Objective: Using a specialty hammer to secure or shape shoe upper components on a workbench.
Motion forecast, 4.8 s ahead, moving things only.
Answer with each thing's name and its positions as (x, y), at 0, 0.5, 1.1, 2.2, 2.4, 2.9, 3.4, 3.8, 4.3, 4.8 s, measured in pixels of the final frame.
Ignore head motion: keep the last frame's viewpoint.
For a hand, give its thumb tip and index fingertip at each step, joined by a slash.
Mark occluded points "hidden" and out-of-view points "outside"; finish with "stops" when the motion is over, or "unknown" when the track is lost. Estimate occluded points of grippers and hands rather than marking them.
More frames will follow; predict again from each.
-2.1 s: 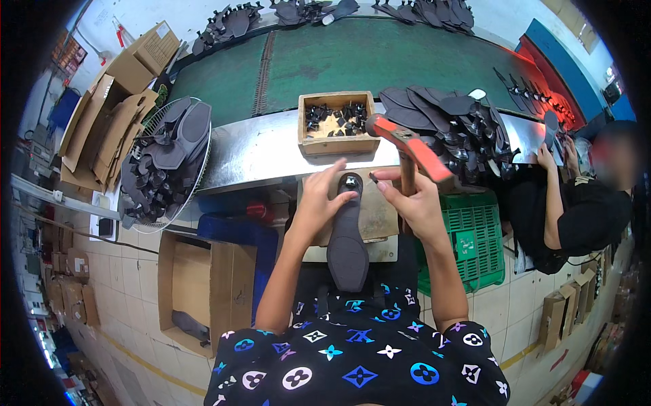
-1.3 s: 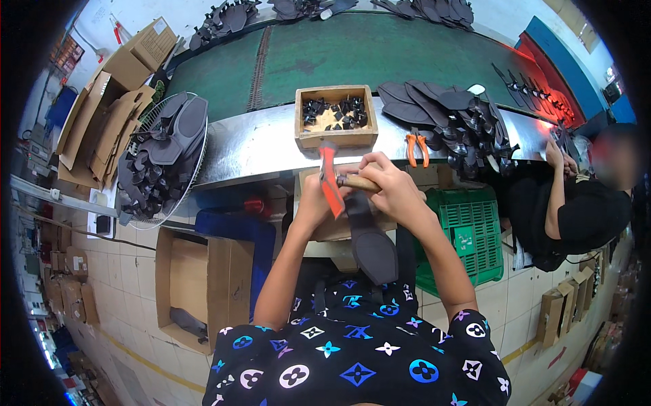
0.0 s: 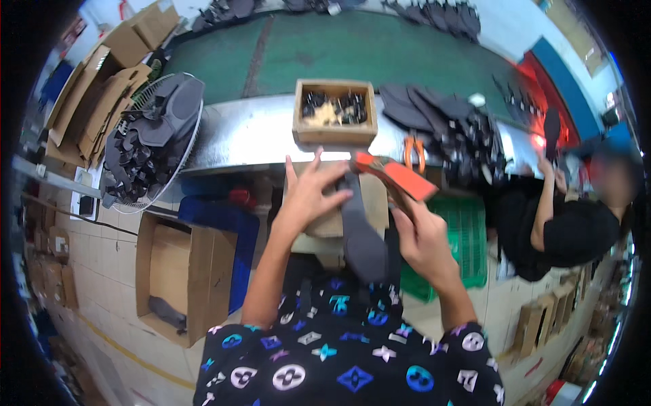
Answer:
red-headed hammer with wooden handle: (399, 191) (357, 203) (361, 205) (361, 205) (361, 205) (361, 205) (387, 220) (448, 260) (458, 189) (413, 153)
dark gray heeled shoe sole: (359, 229) (362, 307) (366, 309) (213, 111) (118, 85) hidden hidden hidden hidden hidden
dark gray heeled shoe sole: hidden hidden hidden (478, 108) (474, 109) (447, 54) (334, 214) (340, 224) stops
small black heel tip: (361, 212) (370, 265) (380, 264) hidden hidden hidden hidden hidden hidden hidden
left hand: (349, 199)/(341, 162) (363, 278)/(364, 281) (372, 282)/(383, 296) (152, 129)/(158, 121) (103, 112)/(86, 119) (340, 148)/(312, 77) (331, 196)/(324, 189) (333, 99)/(328, 97) (377, 131)/(371, 131) (353, 170)/(341, 149)
right hand: (396, 214)/(398, 200) (366, 217)/(362, 195) (403, 248)/(364, 270) (443, 169)/(429, 158) (485, 120)/(490, 116) (457, 55)/(444, 56) (388, 228)/(406, 225) (428, 259)/(420, 260) (439, 189)/(433, 175) (378, 175)/(376, 164)

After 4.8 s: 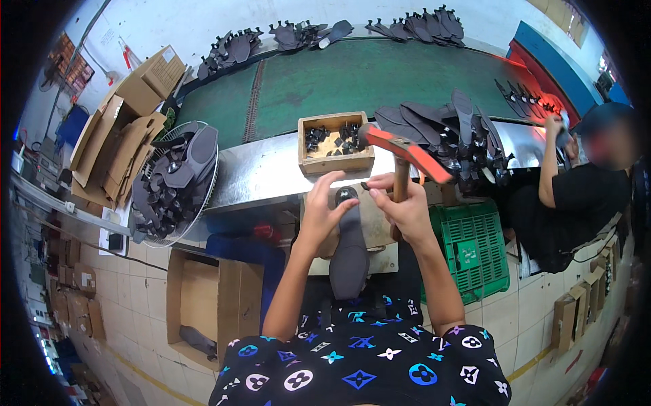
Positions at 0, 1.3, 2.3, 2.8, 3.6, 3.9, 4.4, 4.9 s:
red-headed hammer with wooden handle: (402, 171) (363, 206) (411, 234) (356, 215) (361, 234) stops
dark gray heeled shoe sole: (349, 246) (353, 253) (354, 252) (353, 305) (354, 267) (432, 259) (477, 251) (481, 256)
small black heel tip: (365, 186) hidden (352, 198) (358, 258) (347, 231) hidden hidden hidden
left hand: (352, 195)/(340, 178) (348, 205)/(348, 195) (355, 218)/(341, 181) (357, 273)/(358, 281) (351, 249)/(358, 244) (349, 198)/(342, 186) (279, 228)/(286, 228) (292, 243)/(304, 242)
right hand: (373, 195)/(370, 186) (375, 230)/(377, 214) (398, 247)/(395, 230) (375, 226)/(374, 210) (377, 265)/(371, 239) (433, 253)/(433, 245) (470, 243)/(475, 239) (387, 234)/(383, 244)

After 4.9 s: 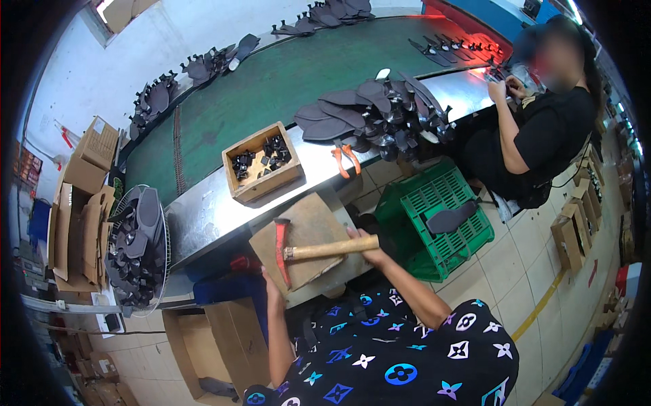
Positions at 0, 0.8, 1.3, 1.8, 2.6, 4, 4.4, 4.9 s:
red-headed hammer with wooden handle: (313, 251) (313, 251) (357, 236) (420, 235) (395, 212) (371, 200) (379, 196) (317, 187)
dark gray heeled shoe sole: hidden (283, 158) (289, 267) (304, 265) (304, 265) (304, 265) (304, 265) (310, 269)
small black heel tip: hidden hidden hidden hidden hidden (333, 243) (336, 255) (301, 210)
left hand: (263, 269)/(276, 263) (273, 227)/(220, 202) (263, 243)/(247, 225) (266, 138)/(263, 143) (265, 152)/(261, 151) (326, 255)/(319, 245) (331, 263)/(318, 249) (298, 222)/(292, 211)
right hand: (347, 230)/(349, 240) (301, 153)/(290, 149) (364, 253)/(374, 236) (404, 248)/(408, 253) (375, 225)/(376, 231) (338, 244)/(338, 230) (340, 258)/(338, 246) (311, 216)/(310, 208)

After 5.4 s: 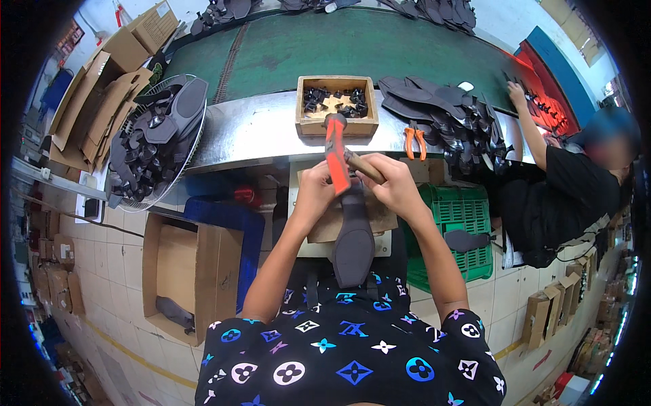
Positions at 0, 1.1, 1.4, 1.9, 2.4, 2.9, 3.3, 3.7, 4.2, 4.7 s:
red-headed hammer with wooden handle: (351, 160) (394, 187) (382, 191) (434, 174) (354, 198) (354, 198) (354, 198) (354, 198) (354, 198) (422, 185)
dark gray heeled shoe sole: (353, 233) (354, 228) (354, 231) (354, 236) (369, 303) (364, 301) (374, 298) (365, 299) (370, 283) (347, 243)
small black heel tip: hidden hidden hidden hidden (377, 249) (373, 251) (371, 250) (369, 248) (363, 238) (341, 173)
left hand: (352, 180)/(348, 169) (351, 184)/(329, 142) (351, 188)/(318, 136) (351, 201)/(353, 188) (374, 274)/(377, 276) (372, 272)/(390, 273) (382, 265)/(390, 256) (371, 264)/(387, 281) (372, 252)/(383, 257) (342, 184)/(344, 179)
right hand: (363, 177)/(362, 164) (401, 226)/(404, 201) (389, 220)/(396, 197) (420, 201)/(426, 184) (379, 234)/(360, 215) (381, 263)/(349, 251) (377, 254)/(357, 248) (378, 258)/(341, 238) (371, 229)/(368, 201) (409, 229)/(406, 227)

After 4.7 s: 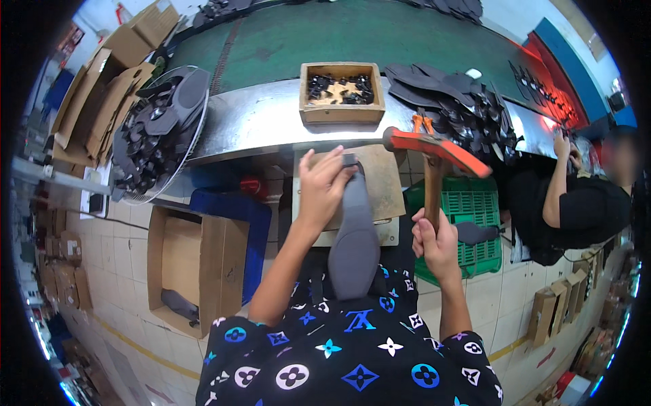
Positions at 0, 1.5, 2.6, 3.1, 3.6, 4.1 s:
red-headed hammer with wooden handle: (432, 173) (359, 204) (359, 204) (359, 204) (362, 212) (461, 246)
dark gray heeled shoe sole: (354, 231) (376, 313) (321, 216) (182, 107) stops
dark gray heeled shoe sole: hidden hidden hidden (439, 66) (309, 191) (359, 202)
small black heel tip: (349, 159) (385, 255) hidden hidden hidden hidden
left hand: (350, 171)/(352, 166) (381, 278)/(384, 286) (322, 146)/(317, 133) (193, 110)/(128, 114) (294, 155)/(288, 147) (342, 91)/(341, 77)
right hand: (419, 219)/(416, 217) (393, 257)/(378, 238) (377, 216)/(373, 194) (446, 78)/(448, 81) (382, 225)/(392, 195) (437, 248)/(438, 245)

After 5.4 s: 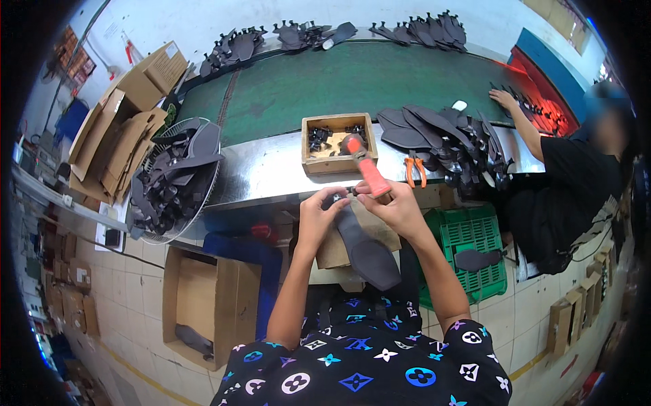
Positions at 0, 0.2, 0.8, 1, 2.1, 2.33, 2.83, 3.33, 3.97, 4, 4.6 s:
red-headed hammer with wooden handle: (372, 178) (358, 178) (349, 199) (376, 186) (410, 203) (380, 206) (372, 231) stops
dark gray heeled shoe sole: (363, 247) (368, 250) (365, 260) (364, 256) (364, 255) (370, 300) (377, 324) (382, 335) (377, 333) (377, 334) (380, 357)
small black heel tip: (352, 190) (345, 196) (348, 201) (349, 202) (359, 241) (362, 252) (376, 265) (385, 271) (386, 271) (387, 272) (390, 300)
left hand: (348, 202)/(341, 188) (351, 203)/(344, 193) (348, 210)/(344, 202) (346, 209)/(348, 196) (352, 226)/(351, 209) (361, 270)/(366, 268) (379, 280)/(391, 299) (387, 287)/(395, 304) (387, 284)/(395, 303) (387, 286)/(395, 305) (385, 316)/(399, 308)
right hand: (363, 198)/(363, 191) (356, 197)/(360, 191) (363, 210)/(357, 197) (377, 213)/(374, 199) (401, 225)/(398, 206) (391, 221)/(392, 202) (393, 252)/(363, 273) (403, 251)/(372, 278) (403, 256)/(373, 277) (403, 257)/(373, 278) (377, 310)/(364, 290)

